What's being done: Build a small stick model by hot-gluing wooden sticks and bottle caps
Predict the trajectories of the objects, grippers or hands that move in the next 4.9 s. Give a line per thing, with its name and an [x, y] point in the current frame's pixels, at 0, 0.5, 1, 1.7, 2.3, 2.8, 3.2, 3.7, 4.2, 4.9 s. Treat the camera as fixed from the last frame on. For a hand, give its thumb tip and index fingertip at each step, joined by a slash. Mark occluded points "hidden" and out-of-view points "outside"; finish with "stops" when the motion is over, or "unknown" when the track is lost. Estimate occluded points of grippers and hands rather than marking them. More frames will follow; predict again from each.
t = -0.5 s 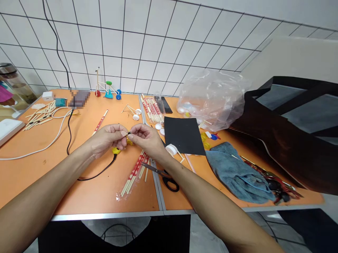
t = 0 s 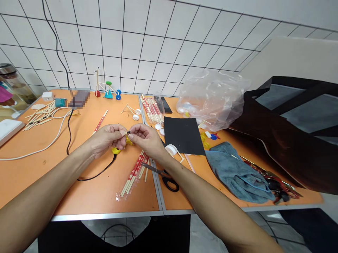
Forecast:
left hand: [131, 133]/[123, 138] [131, 133]/[122, 138] [131, 134]/[123, 140] [130, 127]/[124, 138] [129, 135]/[123, 135] [127, 122]/[125, 131] [130, 135]/[123, 137] [130, 136]/[126, 137] stops
right hand: [124, 135]/[130, 133] [125, 136]/[130, 133] [130, 134]/[130, 136] [126, 132]/[127, 134] [135, 121]/[130, 131] [131, 128]/[134, 138] [131, 126]/[130, 136] [129, 130]/[132, 139] [128, 132]/[130, 138] [128, 132]/[131, 140]

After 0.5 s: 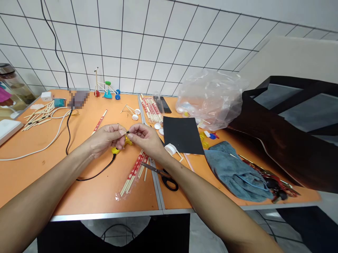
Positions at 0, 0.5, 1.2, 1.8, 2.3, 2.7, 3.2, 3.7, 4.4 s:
left hand: [131, 133]/[122, 138] [131, 134]/[122, 140] [130, 127]/[124, 138] [129, 135]/[122, 135] [126, 122]/[124, 130] [130, 135]/[123, 137] [130, 136]/[125, 136] stops
right hand: [124, 135]/[129, 133] [129, 134]/[129, 136] [126, 132]/[127, 134] [134, 120]/[130, 130] [130, 128]/[133, 137] [131, 125]/[129, 136] [129, 129]/[132, 139] [128, 132]/[130, 138] [128, 132]/[130, 139]

